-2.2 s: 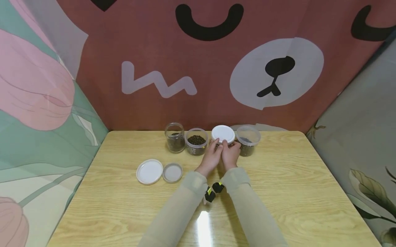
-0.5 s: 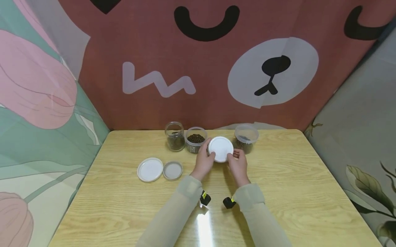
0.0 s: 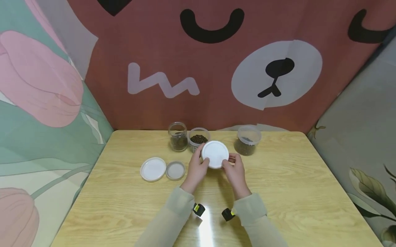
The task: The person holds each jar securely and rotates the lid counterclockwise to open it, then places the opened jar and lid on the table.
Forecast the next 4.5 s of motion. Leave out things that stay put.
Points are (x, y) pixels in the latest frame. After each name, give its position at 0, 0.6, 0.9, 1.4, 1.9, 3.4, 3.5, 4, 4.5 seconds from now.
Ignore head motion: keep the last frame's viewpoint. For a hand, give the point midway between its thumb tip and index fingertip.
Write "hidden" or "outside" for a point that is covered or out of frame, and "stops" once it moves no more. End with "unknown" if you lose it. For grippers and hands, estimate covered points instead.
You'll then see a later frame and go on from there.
white plastic lid: (215, 154) (210, 166) (210, 168) (211, 168) (211, 166) (211, 165) (211, 166) (211, 166) (215, 165)
short clear plastic jar of beans: hidden hidden hidden (211, 183) (210, 181) (212, 179) (212, 180) (214, 180) (222, 177)
left hand: (208, 150) (202, 163) (202, 166) (202, 166) (202, 163) (203, 163) (203, 163) (209, 163) (223, 167)
right hand: (228, 159) (223, 169) (223, 172) (223, 172) (222, 170) (214, 170) stops

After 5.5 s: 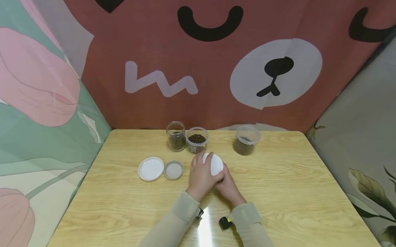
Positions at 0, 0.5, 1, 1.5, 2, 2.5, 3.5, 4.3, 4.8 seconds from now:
left hand: (220, 163) (223, 171) (224, 166) (223, 169) (223, 170) (223, 167) (225, 168) (224, 171) (224, 167)

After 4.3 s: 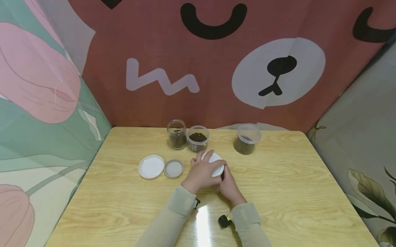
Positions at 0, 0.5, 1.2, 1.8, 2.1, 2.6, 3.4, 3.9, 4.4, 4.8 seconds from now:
white plastic lid: (215, 164) (214, 163) (214, 162) (213, 160) (211, 157) (203, 149) (177, 156) (157, 153) (138, 156) (122, 162)
short clear plastic jar of beans: hidden hidden hidden (220, 176) (215, 171) (211, 169) stops
left hand: (224, 171) (225, 167) (226, 164) (223, 159) (219, 154) (205, 146) (172, 146) (149, 147) (125, 152) (106, 158)

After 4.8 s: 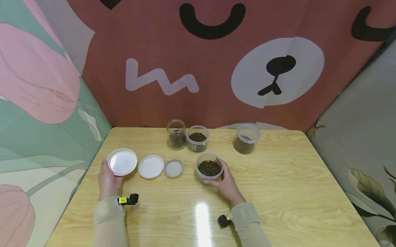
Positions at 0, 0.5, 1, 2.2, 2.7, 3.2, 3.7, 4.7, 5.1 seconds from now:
white plastic lid: (122, 162) (121, 165) (125, 166) (137, 168) (139, 168) stops
white plastic lid: (151, 167) (151, 167) (153, 167) (163, 167) (164, 167) stops
small gray lid: (174, 168) (174, 168) (175, 168) (185, 167) (187, 167) stops
left hand: (106, 158) (107, 161) (112, 162) (126, 166) (128, 165) (130, 166) (133, 162) (191, 165) (203, 169)

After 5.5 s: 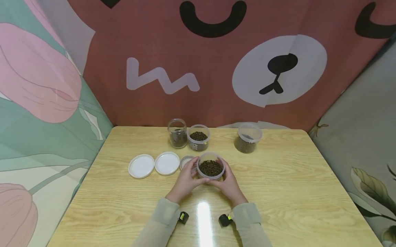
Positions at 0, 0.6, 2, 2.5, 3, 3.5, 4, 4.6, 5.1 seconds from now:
short clear plastic jar of beans: (210, 167) (213, 163) (222, 142) (223, 139) (222, 137) stops
left hand: (205, 168) (208, 161) (216, 145) (217, 143) (219, 145) (219, 144) (218, 145) (222, 149) (229, 149)
right hand: (215, 168) (218, 164) (227, 144) (227, 141) (226, 140) (225, 139) (227, 140) (247, 145) (255, 138)

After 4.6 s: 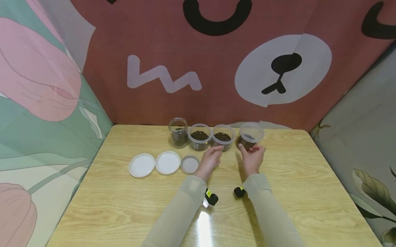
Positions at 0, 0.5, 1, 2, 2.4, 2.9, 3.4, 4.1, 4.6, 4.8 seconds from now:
plastic jar with translucent lid: (250, 137) (250, 137) (250, 140) (237, 154) (228, 161) (220, 170) stops
left hand: (224, 150) (231, 149) (234, 150) (232, 154) (226, 159) (221, 169) (219, 172) (218, 169) (232, 176) (234, 175)
right hand: (249, 145) (257, 138) (254, 140) (245, 153) (235, 161) (228, 172) (225, 174) stops

